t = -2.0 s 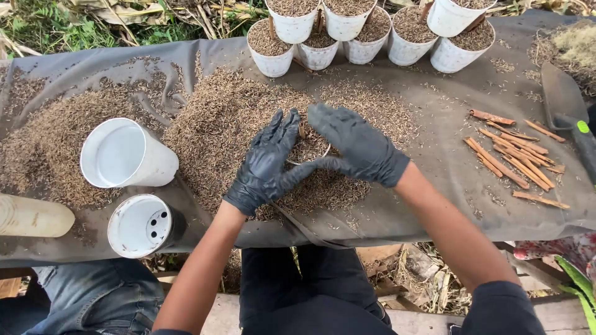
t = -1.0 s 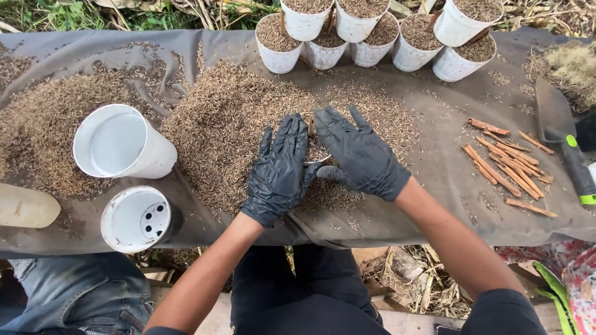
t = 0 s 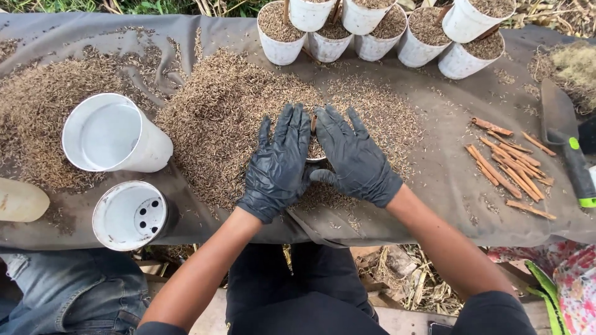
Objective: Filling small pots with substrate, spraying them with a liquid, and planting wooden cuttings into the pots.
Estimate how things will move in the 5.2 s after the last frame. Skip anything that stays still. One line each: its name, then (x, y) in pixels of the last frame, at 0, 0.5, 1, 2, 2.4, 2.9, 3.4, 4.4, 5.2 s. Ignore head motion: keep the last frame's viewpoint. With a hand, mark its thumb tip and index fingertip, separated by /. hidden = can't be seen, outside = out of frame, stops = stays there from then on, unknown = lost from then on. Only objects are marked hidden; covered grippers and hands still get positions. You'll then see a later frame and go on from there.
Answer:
left hand: (312, 156)/(316, 117) (322, 155)/(302, 120) (329, 186)/(314, 145) (320, 172)/(311, 128) (309, 169)/(318, 149) (293, 159)/(312, 138) (304, 162)/(313, 144) (315, 153)/(304, 109) (323, 172)/(308, 112)
right hand: (307, 182)/(313, 122) (309, 188)/(315, 130) (318, 170)/(314, 144) (321, 161)/(315, 127) (328, 152)/(317, 143) (323, 158)/(312, 143) (325, 163)/(316, 151) (312, 170)/(316, 111) (315, 177)/(311, 120)

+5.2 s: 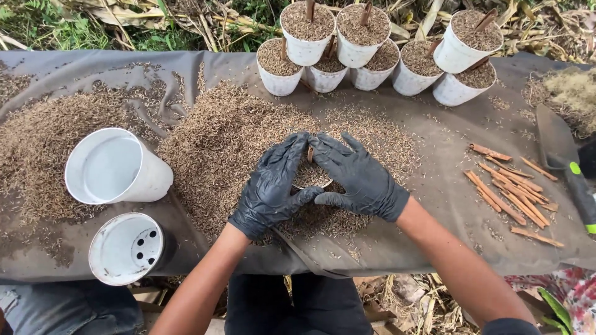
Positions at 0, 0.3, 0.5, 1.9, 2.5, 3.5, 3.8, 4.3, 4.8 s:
left hand: (321, 200)/(305, 141) (315, 184)/(300, 137) (317, 199)/(307, 147) (316, 196)/(313, 149) (308, 204)/(313, 158) (321, 196)/(317, 170) (319, 195)/(316, 176) (314, 195)/(301, 147) (322, 196)/(310, 141)
right hand: (313, 205)/(308, 149) (314, 204)/(313, 144) (316, 211)/(319, 144) (316, 199)/(318, 146) (319, 190)/(313, 166) (319, 192)/(317, 165) (317, 194)/(312, 154) (315, 195)/(309, 139) (308, 196)/(306, 140)

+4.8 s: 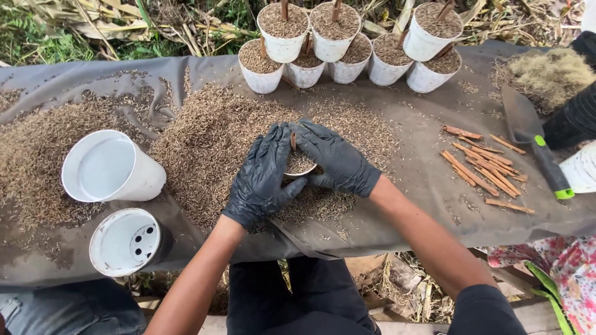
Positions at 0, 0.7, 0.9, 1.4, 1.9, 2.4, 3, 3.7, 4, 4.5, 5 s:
left hand: (307, 183)/(292, 132) (311, 188)/(284, 130) (288, 200)/(227, 137) (304, 189)/(279, 123) (300, 180)/(289, 133) (302, 185)/(293, 146) (305, 179)/(293, 140) (276, 171)/(278, 136) (292, 176)/(284, 137) (305, 191)/(294, 146) (306, 176)/(289, 134)
right hand: (294, 185)/(289, 133) (309, 183)/(303, 138) (350, 171)/(355, 128) (340, 194)/(352, 151) (307, 196)/(293, 158) (303, 186)/(290, 162) (309, 185)/(296, 142) (294, 187)/(294, 149) (295, 187)/(298, 148) (290, 178)/(293, 143) (296, 185)/(296, 135)

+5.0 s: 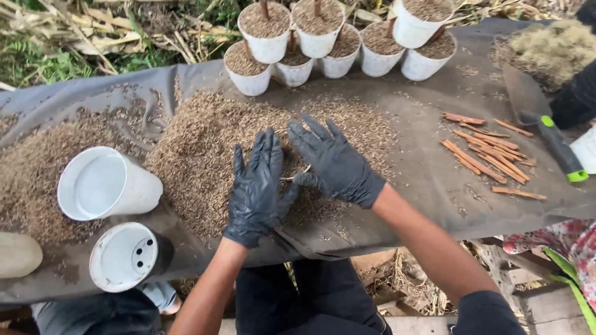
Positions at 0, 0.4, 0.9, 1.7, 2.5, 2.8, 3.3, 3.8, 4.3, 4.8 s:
left hand: (301, 177)/(280, 135) (303, 182)/(285, 138) (298, 166)/(279, 125) (296, 186)/(280, 141) (291, 187)/(292, 153) (290, 181)/(280, 147) (286, 173)/(271, 140) (302, 180)/(278, 134) (304, 183)/(285, 138) (308, 186)/(297, 149)
right hand: (293, 186)/(289, 135) (291, 187)/(286, 138) (293, 175)/(285, 132) (296, 188)/(291, 150) (301, 184)/(296, 163) (302, 184)/(295, 157) (302, 172)/(297, 141) (297, 177)/(287, 137) (300, 181)/(289, 147) (297, 183)/(294, 164)

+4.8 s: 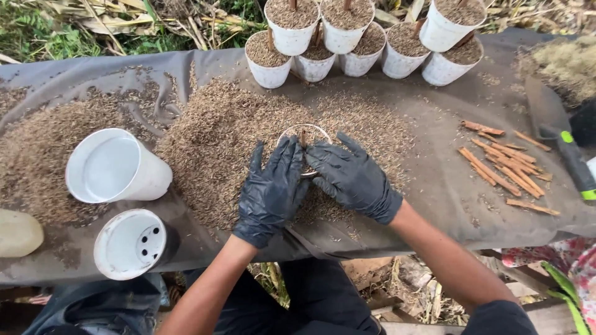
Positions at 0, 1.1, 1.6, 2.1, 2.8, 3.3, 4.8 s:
left hand: (321, 186)/(312, 148) (322, 168)/(296, 125) (313, 175)/(297, 138) (309, 175)/(296, 139) (311, 180)/(306, 153) (303, 179)/(303, 145) (316, 178)/(310, 137)
right hand: (310, 183)/(308, 163) (309, 188)/(301, 137) (308, 194)/(301, 152) (308, 185)/(301, 134) (308, 184)/(302, 153) (323, 161)/(311, 143) (305, 185)/(306, 144)

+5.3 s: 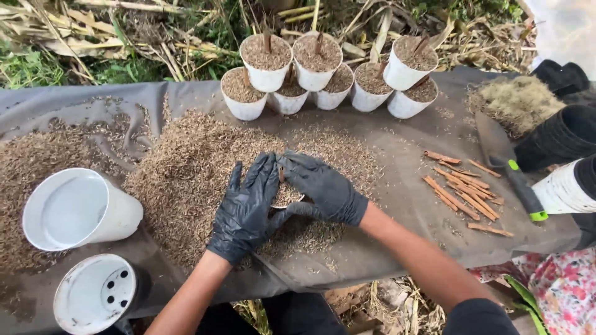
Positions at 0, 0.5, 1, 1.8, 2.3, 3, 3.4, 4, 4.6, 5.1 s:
filled white pot with wooden cutting: (284, 186) (284, 186) (284, 186) (301, 172) (331, 145) (336, 150) (348, 138) (370, 75) (370, 60) (369, 55)
left hand: (297, 207)/(285, 165) (286, 211)/(274, 178) (293, 215)/(285, 183) (302, 188)/(256, 158) (334, 160)/(303, 127) (345, 164)/(312, 125) (349, 163)/(326, 113) (302, 181)/(283, 141) (303, 176)/(283, 144) (304, 176)/(283, 144)
right hand: (284, 213)/(277, 171) (298, 197)/(286, 188) (306, 201)/(288, 193) (293, 204)/(311, 137) (330, 170)/(352, 125) (345, 160)/(356, 145) (354, 152)/(366, 143) (367, 88)/(385, 87) (366, 66)/(380, 70) (362, 64)/(377, 68)

